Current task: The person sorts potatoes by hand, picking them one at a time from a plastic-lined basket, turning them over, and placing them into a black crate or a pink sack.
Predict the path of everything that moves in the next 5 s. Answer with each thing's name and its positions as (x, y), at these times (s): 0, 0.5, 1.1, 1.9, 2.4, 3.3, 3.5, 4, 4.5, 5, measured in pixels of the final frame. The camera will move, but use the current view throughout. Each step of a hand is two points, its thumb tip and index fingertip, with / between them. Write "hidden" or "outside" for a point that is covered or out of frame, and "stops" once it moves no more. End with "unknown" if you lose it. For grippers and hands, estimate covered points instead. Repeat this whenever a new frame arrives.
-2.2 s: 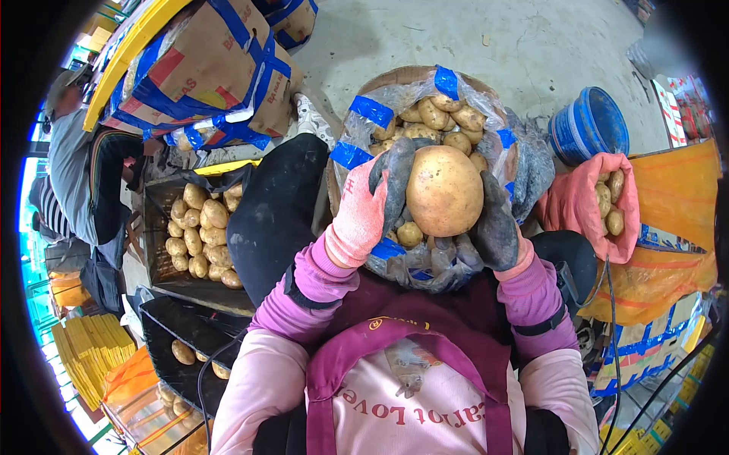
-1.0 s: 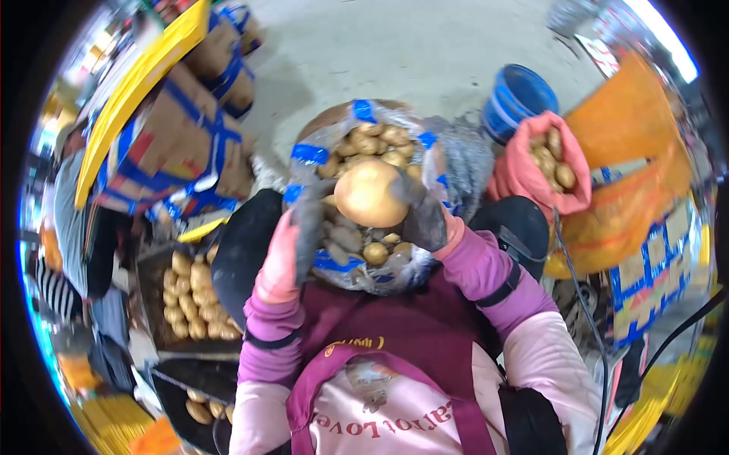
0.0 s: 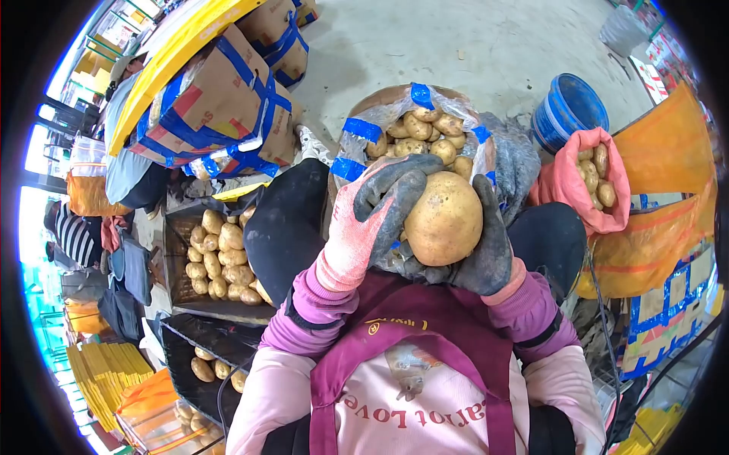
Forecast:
large round potato: (443, 218) (585, 153) (603, 198) hidden hidden hidden (588, 182) stops
large pear-shaped potato: hidden hidden hidden hidden hidden (420, 172) (423, 160) (424, 172) (426, 166) (428, 153)
left hand: (411, 182)/(423, 167) (372, 164)/(385, 154) (405, 173)/(410, 165) (359, 146)/(359, 134) (401, 184)/(389, 160) (421, 202)/(404, 146) (391, 169)/(395, 141) (389, 176)/(394, 158) (401, 180)/(394, 155) (387, 168)/(384, 145)
right hand: (486, 179)/(422, 183) (621, 162)/(562, 130) (594, 208)/(619, 198) (474, 135)/(480, 125) (434, 157)/(444, 135) (445, 152)/(416, 160) (442, 161)/(422, 142) (428, 187)/(427, 141) (427, 194)/(434, 142) (430, 182)/(438, 129)

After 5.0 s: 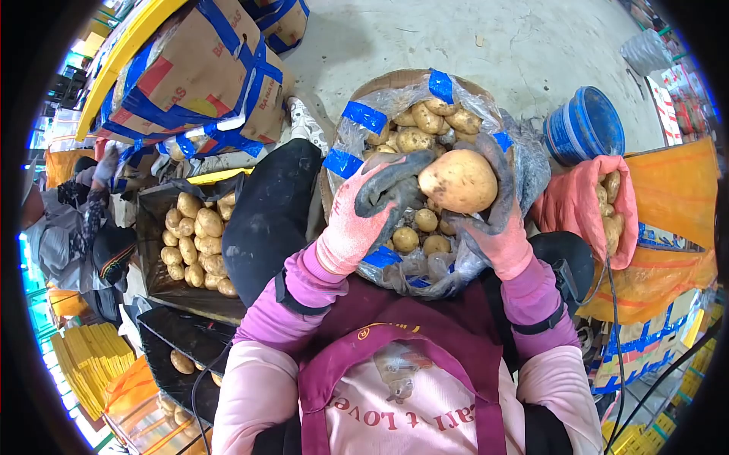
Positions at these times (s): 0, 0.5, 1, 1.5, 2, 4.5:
large pear-shaped potato: (459, 181) (454, 184) (447, 194) (451, 189) (446, 202) hidden
left hand: (407, 196)/(403, 158) (419, 210)/(421, 163) (422, 191)/(432, 165) (410, 177)/(406, 140) (370, 165)/(385, 144) (133, 188)/(148, 157)
right hand: (453, 213)/(477, 152) (440, 222)/(470, 148) (434, 226)/(456, 167) (441, 232)/(467, 158) (434, 226)/(465, 182) (443, 193)/(446, 168)

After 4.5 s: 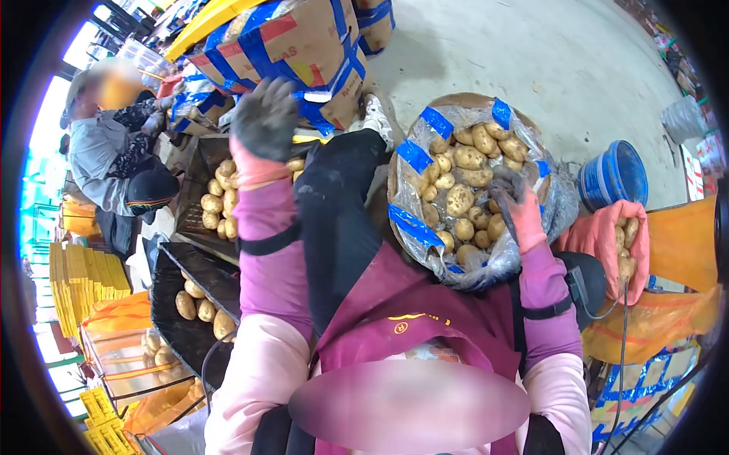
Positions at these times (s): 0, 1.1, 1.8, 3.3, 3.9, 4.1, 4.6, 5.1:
large oblong speckled potato: hidden hidden (488, 159) (493, 159) (498, 165) stops
left hand: (245, 98)/(267, 80) (463, 151)/(459, 118) (473, 146)/(481, 143) (475, 171)/(479, 122) (464, 171)/(471, 139) (468, 177)/(477, 137) (479, 159)/(492, 134) (485, 173)/(486, 145)
right hand: (495, 188)/(500, 170) (470, 160)/(479, 166) (505, 177)/(492, 161) (522, 154)/(492, 149) (521, 166)/(511, 155) (519, 166)/(509, 160) (517, 166)/(482, 163) (523, 172)/(507, 154)

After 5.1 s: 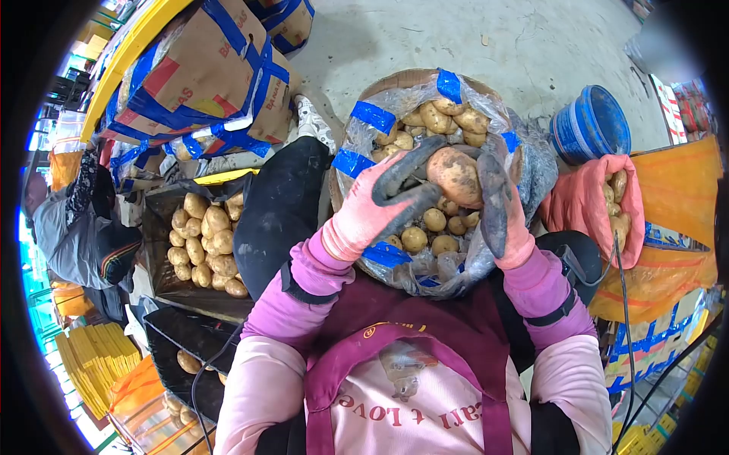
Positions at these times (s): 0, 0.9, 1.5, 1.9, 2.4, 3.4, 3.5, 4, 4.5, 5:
left hand: (432, 194)/(430, 150) (417, 193)/(424, 148) (413, 175)/(421, 154) (412, 174)/(425, 150) (399, 175)/(407, 152) (448, 212)/(426, 140) (442, 210)/(424, 140) (434, 205)/(426, 149) (426, 204)/(421, 148) (424, 204)/(424, 159)
right hand: (484, 177)/(461, 152) (456, 189)/(466, 142) (466, 186)/(456, 151) (464, 185)/(455, 148) (466, 186)/(446, 157) (476, 166)/(439, 156) (471, 169)/(437, 158) (474, 168)/(447, 152) (470, 172)/(442, 156) (484, 158)/(445, 147)

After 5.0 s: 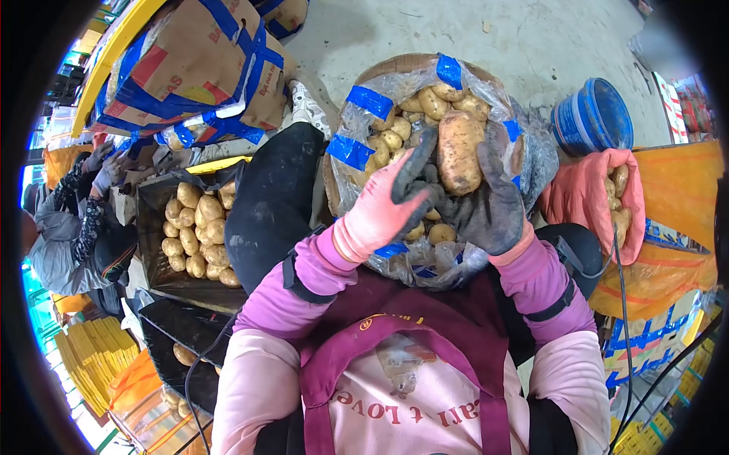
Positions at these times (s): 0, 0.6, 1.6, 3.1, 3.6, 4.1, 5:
large oblong speckled potato: (460, 152) (454, 161) (458, 152) (209, 160) (216, 229) (223, 264) (223, 264)
left hand: (423, 193)/(423, 146) (434, 191)/(422, 160) (422, 170)/(414, 141) (185, 209)/(176, 188) (195, 183)/(194, 167) (438, 232)/(448, 189) (412, 184)/(406, 132)
right hand: (487, 147)/(446, 134) (485, 153)/(439, 148) (489, 156)/(445, 152) (457, 189)/(440, 177) (428, 218)/(433, 207) (402, 238)/(405, 225) (461, 191)/(463, 153)

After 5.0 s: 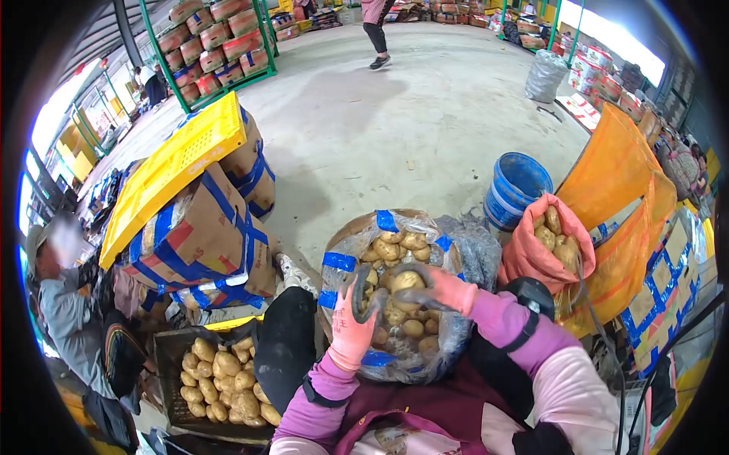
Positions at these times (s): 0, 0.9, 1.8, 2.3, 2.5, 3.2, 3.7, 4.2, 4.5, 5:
smooth round yellow potato: (407, 288) (393, 306) (393, 289) (386, 290) (385, 281) (292, 288) hidden hidden hidden hidden
left hand: (374, 302)/(360, 272) (402, 316)/(388, 282) (400, 303)/(383, 266) (359, 282)/(360, 269) (366, 279)/(362, 262) (287, 304)/(280, 278) (189, 358)/(195, 346) (385, 308)/(385, 287) (386, 307)/(383, 280) (368, 304)/(354, 275)
right hand: (401, 294)/(401, 274) (404, 296)/(385, 297) (404, 288)/(390, 283) (402, 301)/(387, 266) (401, 299)/(388, 260) (403, 297)/(391, 273) (408, 294)/(405, 276) (402, 334)/(403, 321) (400, 338)/(400, 326) (392, 317)/(388, 284)

